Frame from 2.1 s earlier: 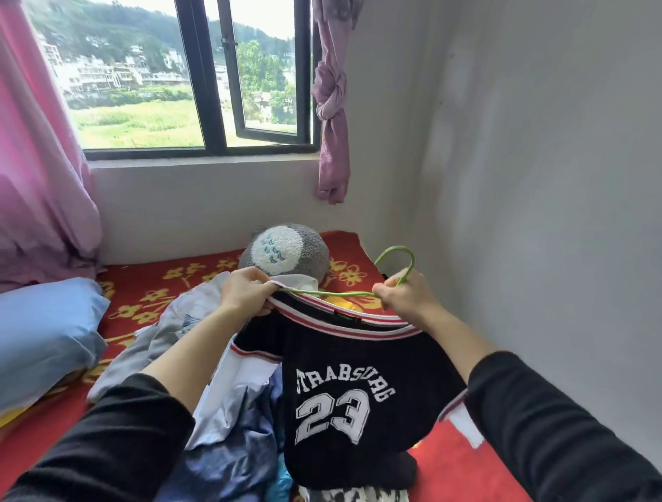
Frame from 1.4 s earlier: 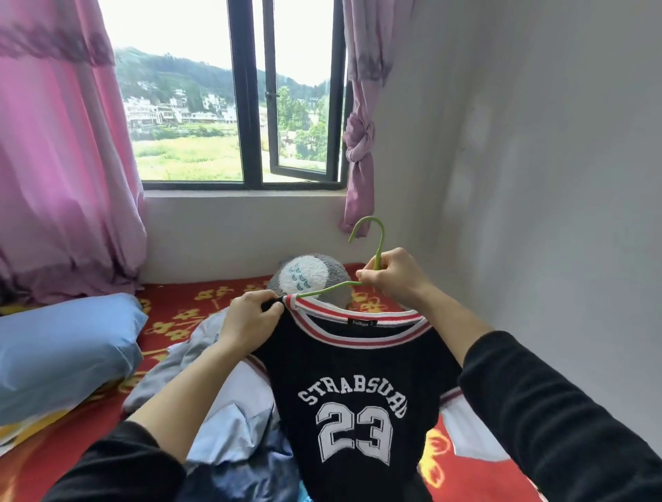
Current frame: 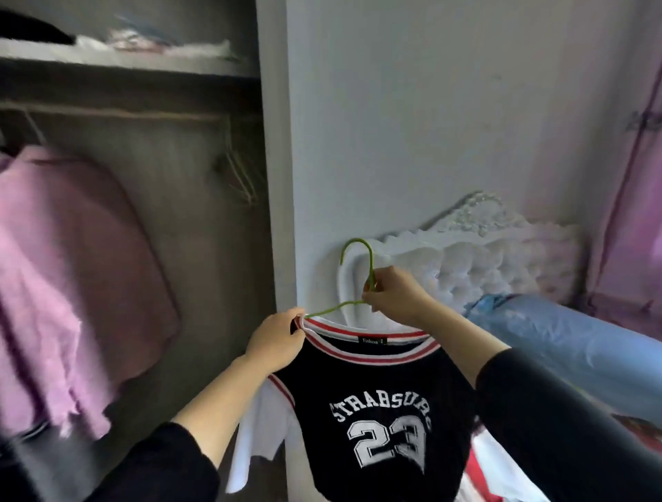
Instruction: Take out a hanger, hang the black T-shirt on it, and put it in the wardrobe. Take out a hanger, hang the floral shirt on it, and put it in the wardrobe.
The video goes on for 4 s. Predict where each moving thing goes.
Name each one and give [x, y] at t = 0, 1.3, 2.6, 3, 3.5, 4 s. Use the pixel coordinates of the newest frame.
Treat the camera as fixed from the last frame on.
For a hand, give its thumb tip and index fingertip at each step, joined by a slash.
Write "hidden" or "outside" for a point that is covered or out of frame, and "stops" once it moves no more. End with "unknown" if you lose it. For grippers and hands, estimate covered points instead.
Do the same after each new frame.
black number 23 T-shirt: [378, 424] [100, 213] [50, 198] [54, 169] stops
green hanger: [367, 308] [122, 169] [71, 155] [66, 151] stops
pink hanger: hidden [237, 166] [237, 166] [237, 166] [233, 168] [215, 172]
left hand: [299, 324]/[307, 309] [51, 153]/[42, 129] [43, 125]/[35, 92] [134, 129]/[130, 100] [149, 141]/[149, 111] [154, 137]/[149, 105]
right hand: [369, 295]/[372, 301] [119, 155]/[119, 155] [69, 134]/[81, 138] [162, 140]/[169, 138] [225, 155]/[226, 147] [191, 141]/[195, 147]

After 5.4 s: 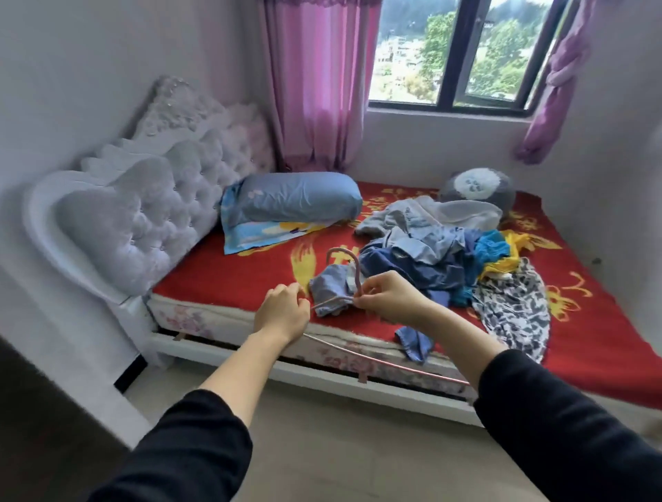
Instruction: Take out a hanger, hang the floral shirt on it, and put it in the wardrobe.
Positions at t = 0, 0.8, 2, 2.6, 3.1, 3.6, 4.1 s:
pink hanger: [367, 326] [552, 294] [542, 367] [584, 312] [645, 218] outside [650, 210]
black and white floral shirt: [514, 305] [514, 305] [514, 305] [536, 282] [569, 210] [570, 230] [545, 245]
left hand: [299, 296]/[302, 293] [496, 271]/[495, 272] [498, 325]/[508, 323] [549, 269]/[537, 267] [589, 145]/[586, 158] [570, 154]/[571, 156] [569, 161]/[554, 178]
right hand: [354, 302]/[360, 309] [559, 270]/[562, 280] [511, 353]/[518, 353] [588, 289]/[587, 294] [647, 200]/[653, 197] outside outside/[649, 200]

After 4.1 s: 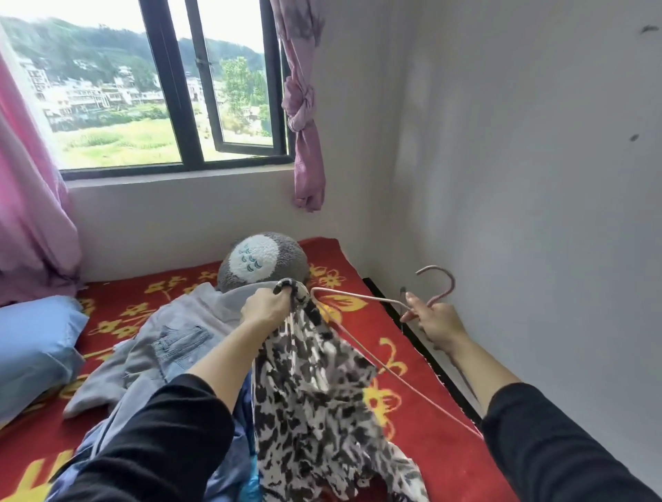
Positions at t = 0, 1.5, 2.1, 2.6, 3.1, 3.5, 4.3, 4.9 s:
pink hanger: [409, 331] [315, 384] [278, 336] [277, 331] [270, 346] [257, 358] [218, 338] [87, 355]
black and white floral shirt: [316, 398] [297, 436] [288, 416] [304, 419] [304, 428] [298, 433] [280, 429] [211, 423]
left hand: [287, 279]/[282, 303] [279, 333]/[302, 337] [225, 324]/[244, 317] [227, 335]/[239, 345] [217, 356]/[244, 355] [238, 353]/[247, 359] [219, 336]/[232, 339] [77, 334]/[96, 331]
right hand: [406, 293]/[402, 322] [292, 385]/[299, 371] [373, 346]/[373, 346] [382, 347]/[379, 340] [396, 348]/[386, 344] [384, 337]/[374, 333] [300, 389]/[292, 388] [237, 323]/[236, 322]

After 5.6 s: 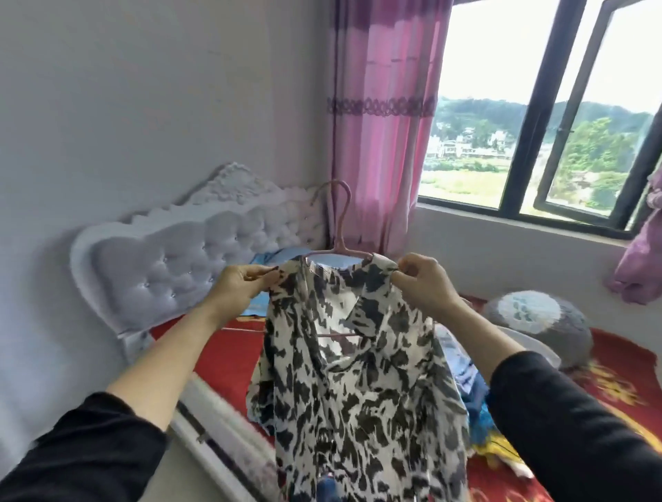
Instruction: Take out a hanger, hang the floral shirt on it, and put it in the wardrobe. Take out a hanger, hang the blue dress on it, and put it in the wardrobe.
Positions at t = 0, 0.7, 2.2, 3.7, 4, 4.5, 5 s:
pink hanger: [336, 269] [11, 316] outside outside outside stops
black and white floral shirt: [357, 383] [88, 433] outside outside outside stops
left hand: [284, 272]/[285, 273] outside outside outside outside outside outside
right hand: [389, 274]/[394, 277] [46, 284]/[61, 299] outside outside outside outside outside

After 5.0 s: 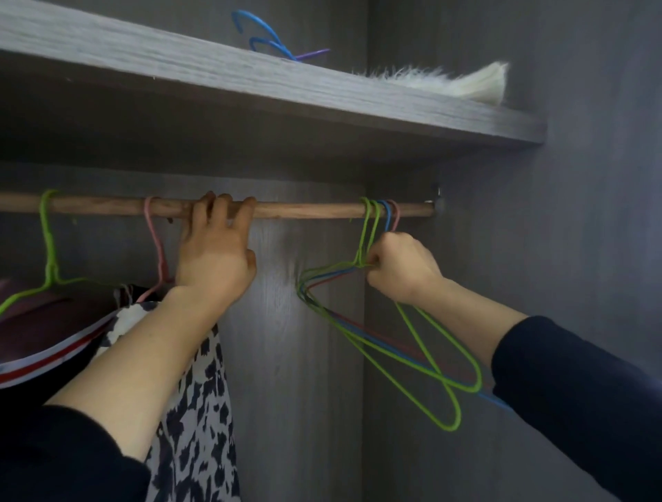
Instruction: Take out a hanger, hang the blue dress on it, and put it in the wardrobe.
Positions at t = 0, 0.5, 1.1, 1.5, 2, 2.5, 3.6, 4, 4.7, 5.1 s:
green hanger: [378, 305] [333, 297] outside hidden hidden hidden hidden hidden hidden hidden
left hand: [240, 252]/[245, 202] [242, 258]/[245, 204] outside/[405, 481] outside unknown
right hand: [375, 268]/[373, 265] [324, 249]/[317, 252] outside unknown

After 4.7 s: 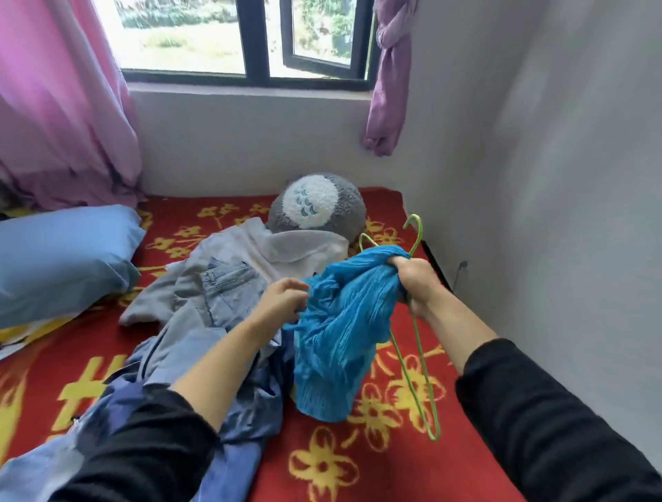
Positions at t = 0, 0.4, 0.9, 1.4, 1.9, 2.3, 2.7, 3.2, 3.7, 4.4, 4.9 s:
green hanger: [409, 321] [415, 278] [446, 258] [394, 290] [418, 270] [431, 273] [437, 332] [462, 306] outside outside [590, 289]
blue dress: [341, 326] [343, 288] [328, 293] [332, 315] [348, 333] [350, 341] [341, 325] [356, 301] [521, 258] [524, 322] [427, 349]
left hand: [309, 300]/[310, 292] [342, 284]/[342, 294] [307, 151]/[316, 159] [337, 190]/[346, 195] [324, 285]/[332, 268] [376, 269]/[378, 268] [375, 200]/[364, 213] [364, 144]/[362, 157] [620, 74]/[635, 71] [475, 162]/[476, 174] [420, 198]/[422, 189]
right hand: [384, 261]/[380, 265] [415, 193]/[403, 194] [413, 198]/[428, 207] [357, 234]/[373, 234] [383, 250]/[388, 247] [382, 237]/[414, 250] [382, 264]/[406, 287] [437, 252]/[446, 262] outside [647, 215]/outside [589, 240]/[574, 258]

